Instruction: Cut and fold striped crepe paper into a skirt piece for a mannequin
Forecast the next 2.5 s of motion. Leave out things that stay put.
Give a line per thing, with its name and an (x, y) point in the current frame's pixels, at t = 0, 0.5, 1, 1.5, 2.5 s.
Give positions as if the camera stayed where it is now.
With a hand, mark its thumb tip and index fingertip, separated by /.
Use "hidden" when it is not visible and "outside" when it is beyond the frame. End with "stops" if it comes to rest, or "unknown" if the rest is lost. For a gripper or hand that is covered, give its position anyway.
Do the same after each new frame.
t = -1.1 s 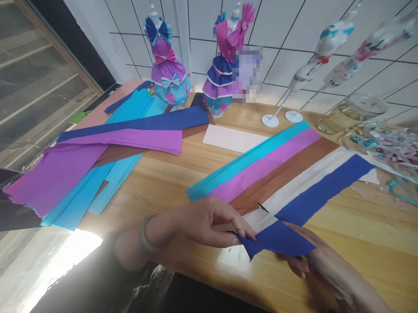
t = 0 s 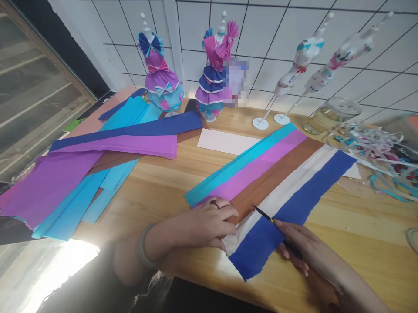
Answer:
black and yellow thread snips: (272, 221) (264, 213) (265, 216) (261, 210) (257, 209)
left hand: (230, 251)/(230, 237) (234, 239)/(232, 240) stops
right hand: (272, 220)/(281, 249) (277, 226)/(286, 255) (276, 224)/(284, 256) (267, 218)/(266, 235) (266, 230)/(260, 230)

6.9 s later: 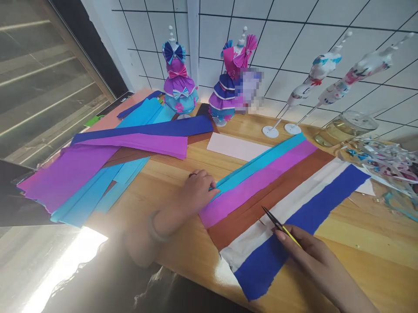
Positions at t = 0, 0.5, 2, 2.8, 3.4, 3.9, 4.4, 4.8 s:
black and yellow thread snips: (280, 226) (262, 237) (281, 232) (272, 221) (263, 214) (262, 214) (257, 208) (256, 206)
left hand: (218, 191)/(215, 189) (221, 189)/(221, 177) (248, 196)/(251, 189) (246, 194)/(250, 186) (247, 197)/(251, 184) (245, 197)/(249, 182) (243, 194)/(248, 180) (243, 194)/(247, 180)
right hand: (275, 237)/(270, 238) (257, 241)/(255, 250) (287, 233)/(278, 250) (271, 212)/(268, 234) (263, 205)/(264, 230) (261, 207)/(264, 229) (256, 203)/(257, 221) (258, 203)/(251, 211)

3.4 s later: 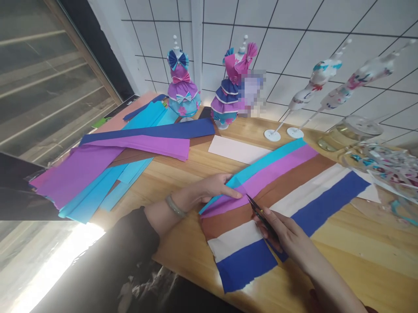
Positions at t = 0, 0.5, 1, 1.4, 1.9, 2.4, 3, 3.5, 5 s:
black and yellow thread snips: (262, 217) (261, 217) (256, 211) (255, 208) (255, 209) (254, 209) (254, 209) (257, 212) (252, 209)
left hand: (245, 200)/(250, 186) (244, 199)/(249, 184) (242, 196)/(247, 182) (242, 196)/(247, 183) (242, 196)/(246, 184) (242, 196)/(247, 184) (242, 196)/(247, 185) (242, 193)/(247, 183) (242, 195)/(239, 187)
right hand: (262, 208)/(263, 233) (259, 210)/(263, 233) (255, 206)/(255, 224) (256, 206)/(250, 214) (256, 206)/(249, 214) (255, 206)/(250, 218) (255, 207)/(250, 219) (257, 209)/(254, 224) (253, 204)/(242, 211)

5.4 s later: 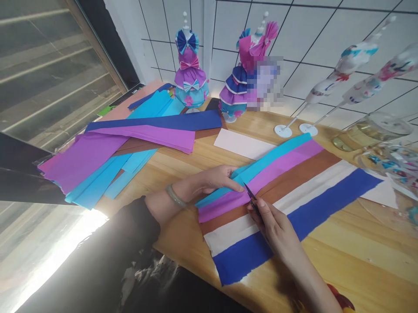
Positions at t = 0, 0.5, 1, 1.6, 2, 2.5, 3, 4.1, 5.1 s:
long striped crepe paper sheet: (282, 185) (281, 183) (274, 179) (274, 180) (273, 181) (273, 181) (270, 183) (271, 179) (272, 177)
black and yellow thread snips: (255, 202) (254, 202) (254, 202) (254, 200) (254, 203) (254, 207) (250, 205) (250, 207) (241, 193)
left hand: (248, 194)/(248, 185) (247, 195)/(249, 184) (246, 195)/(247, 184) (242, 182)/(244, 179) (235, 182)/(238, 177) (234, 178)/(238, 176) (233, 186)/(240, 177) (232, 187)/(237, 180) (232, 188)/(240, 179)
right hand: (257, 201)/(245, 205) (255, 202)/(247, 209) (255, 202)/(250, 212) (256, 202)/(250, 211) (256, 202)/(245, 208) (256, 203)/(247, 212) (251, 199)/(243, 213) (249, 200)/(244, 218) (239, 190)/(237, 207)

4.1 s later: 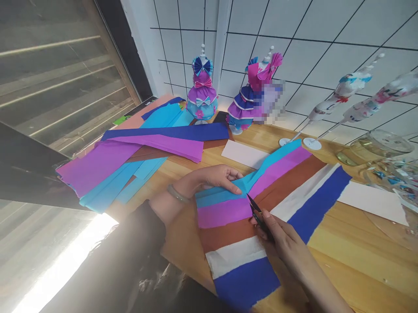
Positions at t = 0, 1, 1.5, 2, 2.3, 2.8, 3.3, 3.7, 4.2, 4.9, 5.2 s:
long striped crepe paper sheet: (281, 190) (280, 188) (281, 186) (280, 186) (281, 187) (282, 185) (282, 186) (283, 185) (290, 184) (283, 186) (282, 185)
short striped crepe paper piece: hidden hidden hidden hidden hidden hidden hidden hidden (229, 233) (217, 217) (217, 216)
black and yellow thread snips: (260, 217) (251, 202) (251, 202) (250, 203) (250, 204) (252, 207) (251, 203) (250, 201) (252, 198) (317, 196) (302, 187)
left hand: (243, 196)/(246, 190) (243, 197)/(250, 189) (242, 198)/(249, 189) (243, 201)/(251, 190) (245, 193)/(248, 189) (244, 192)/(250, 189) (246, 201)/(252, 194) (247, 203)/(252, 196) (245, 203)/(253, 196) (231, 169)/(229, 162) (231, 168)/(228, 163)
right hand: (260, 209)/(254, 227) (250, 199)/(247, 216) (251, 200)/(246, 215) unknown

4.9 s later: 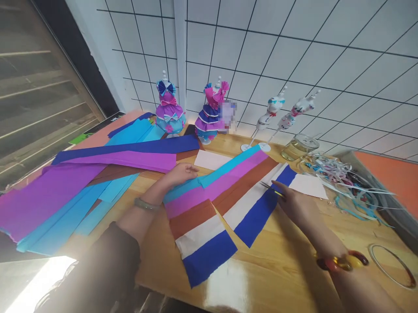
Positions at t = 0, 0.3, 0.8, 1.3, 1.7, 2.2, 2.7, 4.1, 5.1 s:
long striped crepe paper sheet: (247, 185) (246, 185) (273, 187) (282, 169) (260, 173) stops
short striped crepe paper piece: (195, 226) (194, 225) (194, 225) (194, 226) (196, 223) (195, 217) (201, 226) (199, 221) (222, 194)
black and yellow thread snips: (272, 189) (262, 183) (315, 157) (332, 152) (281, 183) (226, 222) (237, 228) (316, 230) (316, 230)
left hand: (202, 177)/(201, 171) (203, 176)/(200, 172) (200, 175)/(199, 172) (201, 177)/(201, 173) (199, 173)/(198, 170) (197, 167)/(198, 163) (204, 178)/(203, 166) (202, 176)/(203, 169) (216, 175)/(210, 152)
right hand: (281, 196)/(274, 184) (269, 186)/(263, 185) (309, 160)/(307, 155) (328, 158)/(327, 160) (275, 186)/(275, 183) (220, 230)/(220, 233) (231, 230)/(230, 237) (336, 231)/(335, 229) (245, 175)/(239, 173)

